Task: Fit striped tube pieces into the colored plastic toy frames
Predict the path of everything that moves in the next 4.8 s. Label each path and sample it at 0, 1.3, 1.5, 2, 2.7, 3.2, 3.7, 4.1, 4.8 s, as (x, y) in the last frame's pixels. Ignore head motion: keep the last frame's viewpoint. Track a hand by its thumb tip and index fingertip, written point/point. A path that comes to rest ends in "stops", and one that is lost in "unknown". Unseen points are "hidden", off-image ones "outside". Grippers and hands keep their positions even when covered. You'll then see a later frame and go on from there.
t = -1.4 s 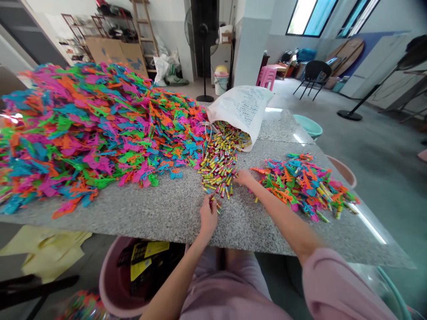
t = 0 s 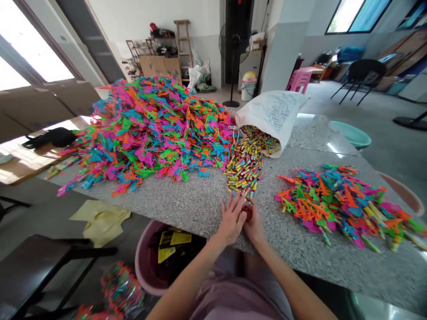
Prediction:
bunch of striped tubes: (247, 211) (261, 230) (260, 232) (255, 230) (304, 209) (275, 207) (239, 214) (251, 219) (258, 231)
blue and orange toy frame: (203, 174) (236, 222) (237, 223) (233, 217) (285, 193) hidden hidden hidden hidden
pink and blue toy frame: hidden hidden hidden hidden hidden hidden (201, 202) (225, 217) (235, 222)
left hand: (240, 206)/(240, 192) (237, 224)/(236, 220) (240, 224)/(237, 220) (240, 221)/(234, 214) (222, 186)/(213, 177) (192, 183)/(186, 173) (202, 196)/(206, 192) (232, 215)/(228, 214) (243, 220)/(238, 220)

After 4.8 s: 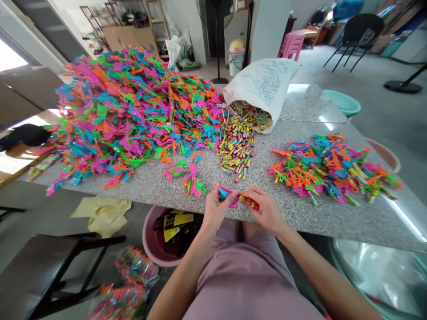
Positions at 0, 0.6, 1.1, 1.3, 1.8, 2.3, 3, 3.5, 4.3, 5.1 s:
bunch of striped tubes: (250, 202) (252, 192) (239, 196) (243, 198) (269, 190) (251, 192) (253, 204) (256, 218) (261, 212) (331, 177)
pink and green toy frame: (191, 186) (184, 191) (211, 193) (216, 193) (244, 181) hidden hidden hidden hidden hidden
green toy frame: (198, 188) (198, 188) (198, 188) (198, 188) (198, 188) (210, 190) (223, 207) (237, 214) (243, 207) (324, 154)
left hand: (236, 194)/(231, 195) (192, 189)/(190, 188) (214, 193)/(211, 191) (219, 192)/(213, 190) (221, 185)/(214, 180) (213, 189)/(204, 185) (233, 202)/(226, 194) (235, 199)/(232, 198) (234, 197)/(228, 193) (287, 183)/(264, 159)
right hand: (246, 201)/(239, 195) (244, 193)/(246, 186) (226, 197)/(225, 192) (231, 197)/(230, 193) (265, 186)/(264, 181) (246, 192)/(247, 184) (238, 209)/(238, 196) (248, 216)/(240, 208) (249, 209)/(245, 201) (314, 171)/(312, 164)

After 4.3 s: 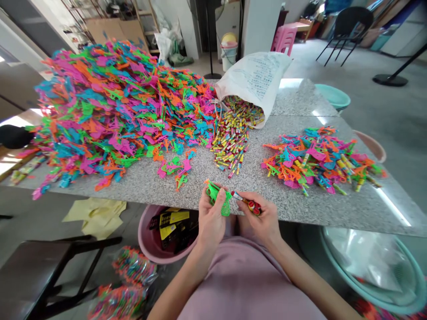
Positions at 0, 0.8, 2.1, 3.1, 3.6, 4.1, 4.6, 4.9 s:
bunch of striped tubes: (252, 205) (318, 168) hidden (235, 187) (252, 190) (251, 197) (290, 179) (237, 192)
green toy frame: (220, 197) (306, 146) hidden hidden hidden hidden hidden hidden
blue and pink toy frame: (186, 164) (186, 164) (186, 164) (212, 182) (226, 189) (229, 193) (280, 171) (280, 176)
orange and green toy frame: (181, 180) (181, 180) (181, 180) (181, 180) (181, 180) (181, 180) (175, 181) (199, 188)
left hand: (224, 192)/(220, 188) (277, 176)/(255, 154) (255, 180)/(245, 160) (214, 179)/(214, 178) (224, 183)/(223, 181) (230, 183)/(226, 185) (180, 184)/(170, 182) (198, 193)/(195, 187)
right hand: (240, 203)/(237, 196) (303, 163)/(301, 157) unknown

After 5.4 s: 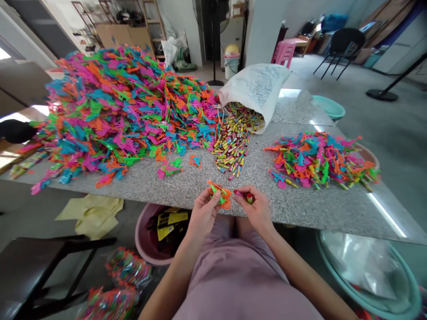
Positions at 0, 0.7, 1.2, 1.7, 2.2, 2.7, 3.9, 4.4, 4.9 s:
orange and green toy frame: (221, 194) (231, 194) (233, 192) (275, 179) hidden hidden hidden hidden hidden
green and pink toy frame: (170, 170) (170, 170) (170, 170) (163, 172) (226, 201) (222, 191) (274, 175) hidden hidden
bunch of striped tubes: hidden hidden hidden hidden hidden hidden hidden (226, 182) (233, 163)
left hand: (220, 193)/(221, 188) (228, 194)/(227, 190) (236, 191)/(236, 189) (175, 175)/(173, 170) (229, 203)/(225, 193) (225, 191)/(223, 189) (245, 186)/(238, 175) (227, 182)/(228, 183) (236, 164)/(237, 162)
right hand: (233, 196)/(235, 195) (242, 200)/(239, 198) (249, 201)/(243, 197) (270, 183)/(273, 178) (222, 186)/(221, 190) (236, 196)/(236, 184) (279, 184)/(278, 180) (243, 164)/(237, 163) (249, 165)/(253, 164)

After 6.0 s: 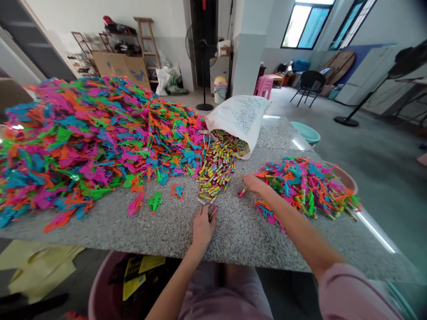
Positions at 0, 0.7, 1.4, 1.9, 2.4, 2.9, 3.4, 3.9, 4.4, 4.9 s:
orange and blue toy frame: (176, 190) (176, 190) (176, 190) (176, 190) (176, 190) (176, 190) (176, 190) (178, 192) (206, 225) (208, 243)
bunch of striped tubes: (212, 212) (212, 212) (196, 212) (201, 205) (183, 216) (214, 207) (214, 216) (217, 219) (223, 230) (234, 245)
left hand: (214, 214)/(213, 206) (214, 215)/(214, 208) (200, 208)/(201, 207) (199, 208)/(202, 202) (186, 218)/(186, 220) (208, 222)/(212, 211) (215, 220)/(217, 208) (183, 194)/(169, 192) (203, 230)/(202, 224) (214, 245)/(214, 241)
right hand: (247, 186)/(242, 183) (260, 209)/(248, 201) (218, 204)/(215, 202) (219, 212)/(219, 206) (198, 203)/(197, 201) (205, 211)/(210, 206) (210, 219)/(208, 213) (211, 222)/(212, 215) (215, 232)/(213, 224) (224, 249)/(220, 241)

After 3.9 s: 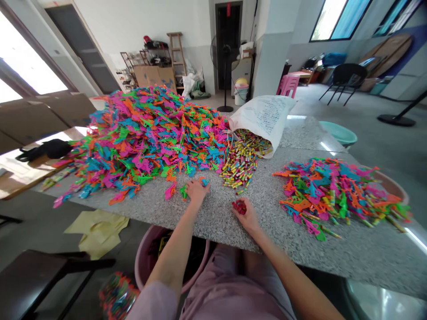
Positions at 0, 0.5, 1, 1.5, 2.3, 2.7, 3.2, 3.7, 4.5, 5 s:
orange and blue toy frame: (204, 182) (230, 210) (233, 224) (235, 223) hidden hidden hidden hidden hidden hidden
green toy frame: (184, 191) (184, 191) (184, 191) (184, 191) (189, 191) (216, 213) (216, 220) (225, 221) (286, 224) (286, 224)
pink and orange toy frame: (170, 191) (170, 191) (170, 191) (170, 191) (170, 191) (170, 191) (170, 191) (170, 191) (206, 210) (222, 215)
bunch of striped tubes: (240, 207) (246, 215) (258, 227) (258, 231) (279, 216) (232, 209) (243, 224) (246, 232) (236, 217) (246, 220)
left hand: (209, 183)/(197, 181) (229, 212)/(228, 208) (240, 224)/(239, 222) (246, 225)/(244, 225) (192, 197)/(185, 195) (212, 219)/(213, 214) (224, 220)/(222, 220) (236, 224)/(231, 226) (201, 204)/(203, 204) (227, 216)/(224, 214)
right hand: (234, 209)/(236, 204) (239, 216)/(237, 209) (249, 229)/(245, 222) (256, 234)/(248, 225) (270, 215)/(271, 209) (228, 212)/(226, 207) (233, 223)/(232, 222) (240, 231)/(235, 228) (229, 218)/(230, 215) (238, 220)/(237, 216)

